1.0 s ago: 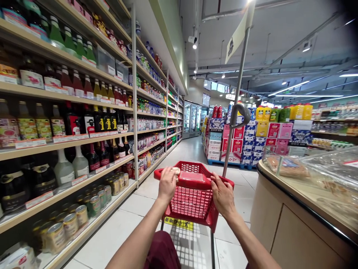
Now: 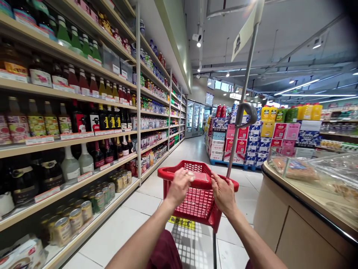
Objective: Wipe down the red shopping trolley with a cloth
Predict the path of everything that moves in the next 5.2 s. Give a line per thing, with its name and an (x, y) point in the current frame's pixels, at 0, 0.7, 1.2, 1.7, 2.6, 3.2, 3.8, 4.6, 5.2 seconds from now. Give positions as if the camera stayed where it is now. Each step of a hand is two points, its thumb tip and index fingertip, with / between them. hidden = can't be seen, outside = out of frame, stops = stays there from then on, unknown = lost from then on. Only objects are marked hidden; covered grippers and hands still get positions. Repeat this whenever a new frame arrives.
small white cloth: (190, 176) (188, 172) (199, 178) (202, 179) (204, 176) (182, 172) (196, 176) (203, 176) (174, 171)
left hand: (182, 179)/(188, 176) (189, 176)/(194, 173) (192, 181)/(198, 177) (194, 183)/(200, 180) (203, 179)/(206, 178) (183, 176)/(187, 173) (190, 179)/(196, 176) (198, 177)/(204, 177) (174, 176)/(180, 171)
right hand: (213, 182)/(210, 174) (218, 185)/(216, 175) (218, 183)/(215, 174) (218, 184)/(214, 175) (223, 185)/(221, 175) (219, 184)/(217, 174) (217, 184)/(214, 175) (219, 186)/(216, 175) (217, 187)/(214, 178)

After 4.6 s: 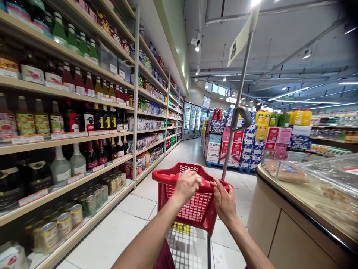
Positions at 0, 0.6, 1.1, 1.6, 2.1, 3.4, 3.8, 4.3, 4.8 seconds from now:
small white cloth: (198, 179) (170, 174) (189, 179) (183, 180) (216, 194) (211, 190) (227, 191) (208, 186) (230, 187)
left hand: (194, 180)/(199, 179) (170, 179)/(175, 174) (180, 182)/(186, 179) (182, 179)/(184, 179) (211, 193)/(217, 189) (205, 192)/(209, 185) (207, 191)/(210, 182) (198, 189)/(199, 192) (206, 202)/(210, 195)
right hand: (214, 189)/(211, 178) (212, 190)/(209, 180) (211, 190)/(209, 181) (220, 187)/(218, 178) (233, 184)/(226, 179) (247, 194)/(243, 181) (230, 195)/(228, 182) (212, 197)/(205, 193) (234, 193)/(226, 187)

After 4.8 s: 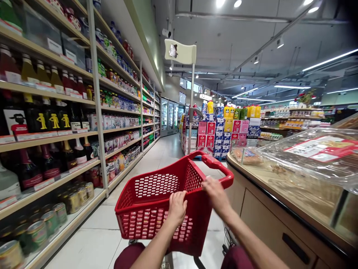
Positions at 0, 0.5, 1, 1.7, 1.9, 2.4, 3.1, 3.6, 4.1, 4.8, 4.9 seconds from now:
red shopping trolley: (168, 203) (166, 205) (166, 206) (164, 206) (163, 208) (163, 207) (163, 210) (164, 208) (164, 209) (167, 206) (166, 207)
small white cloth: (206, 182) (221, 174) (205, 204) (207, 189) (203, 202) (215, 172) (190, 186) (201, 179) (191, 184) (174, 191) (170, 193)
left hand: (184, 202)/(188, 193) (180, 207)/(184, 193) (177, 207)/(182, 194) (171, 216)/(178, 195) (171, 216)/(178, 195) (172, 218)/(177, 195) (172, 220)/(175, 196) (159, 220)/(161, 200) (158, 223)/(161, 201) (175, 207)/(173, 189) (185, 204)/(184, 187)
right hand: (209, 187)/(203, 182) (219, 190)/(212, 182) (211, 212)/(203, 207) (208, 210)/(200, 206) (211, 211)/(203, 207) (210, 182)/(204, 178) (197, 191)/(189, 188) (198, 189)/(191, 185) (192, 192)/(184, 186) (172, 193)/(174, 179) (179, 190)/(182, 176)

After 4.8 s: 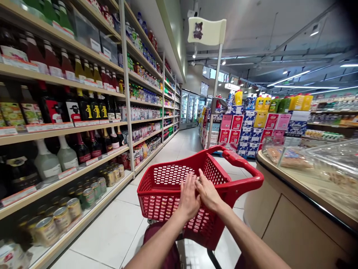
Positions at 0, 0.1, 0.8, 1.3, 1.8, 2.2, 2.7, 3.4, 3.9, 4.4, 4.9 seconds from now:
small white cloth: (197, 182) (194, 183) (169, 189) (150, 188) (181, 188) (196, 187) (212, 185) (181, 184) (181, 185) (161, 186) (176, 188)
left hand: (198, 197)/(197, 180) (208, 196)/(208, 180) (167, 196)/(173, 187) (154, 196)/(159, 186) (171, 195)/(178, 186) (186, 195)/(194, 186) (203, 193)/(210, 185) (180, 191)/(187, 184) (182, 193)/(190, 185) (160, 195)/(167, 186) (167, 196)/(175, 188)
right hand: (196, 184)/(198, 171) (203, 182)/(206, 168) (212, 190)/(211, 179) (218, 189)/(217, 181) (224, 187)/(222, 180) (231, 186)/(228, 178) (234, 186)/(231, 179) (235, 186)/(232, 179) (232, 187)/(229, 180) (217, 192)/(215, 186) (218, 191)/(216, 185)

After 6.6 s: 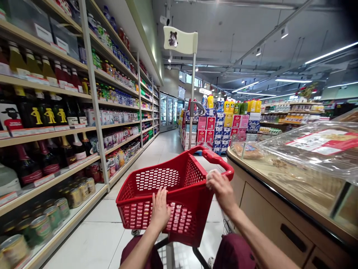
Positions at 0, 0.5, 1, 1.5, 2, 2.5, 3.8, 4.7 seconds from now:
small white cloth: (212, 177) (208, 211) (209, 185) (196, 192) (179, 220) (159, 210) (118, 230) (138, 198)
left hand: (165, 205)/(168, 190) (164, 205)/(168, 189) (163, 207)/(167, 190) (164, 209)/(168, 191) (155, 211)/(159, 192) (135, 215)/(140, 196) (119, 231)/(125, 224) (118, 224)/(120, 212)
right hand: (215, 184)/(211, 182) (214, 208)/(208, 204) (210, 201)/(205, 197) (198, 205)/(193, 202) (180, 220)/(175, 217) (158, 224)/(152, 222) (124, 240)/(112, 237) (139, 217)/(130, 213)

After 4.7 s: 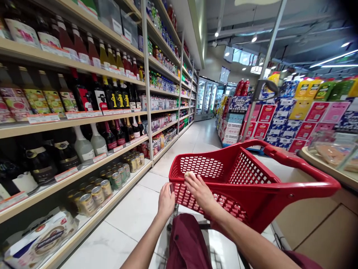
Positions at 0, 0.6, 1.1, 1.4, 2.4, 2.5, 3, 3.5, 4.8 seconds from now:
red shopping trolley: (224, 187) (226, 186) (228, 184) (228, 184) (231, 185) (231, 185) (231, 185) (228, 185) (226, 184)
small white cloth: (189, 177) (208, 192) (225, 187) (243, 186) (255, 210) (254, 213) (258, 214) (274, 203) (259, 177)
left hand: (172, 194)/(174, 185) (190, 192)/(193, 178) (205, 194)/(210, 179) (214, 195)/(220, 179) (266, 234)/(271, 229) (262, 235)/(270, 226) (258, 235)/(259, 239) (229, 198)/(234, 179) (213, 198)/(220, 179)
right hand: (191, 195)/(183, 189) (213, 205)/(203, 198) (236, 206)/(224, 197) (255, 207)/(244, 196) (252, 218)/(248, 199) (253, 217)/(245, 202) (261, 220)/(250, 201) (280, 214)/(267, 204) (261, 203)/(248, 193)

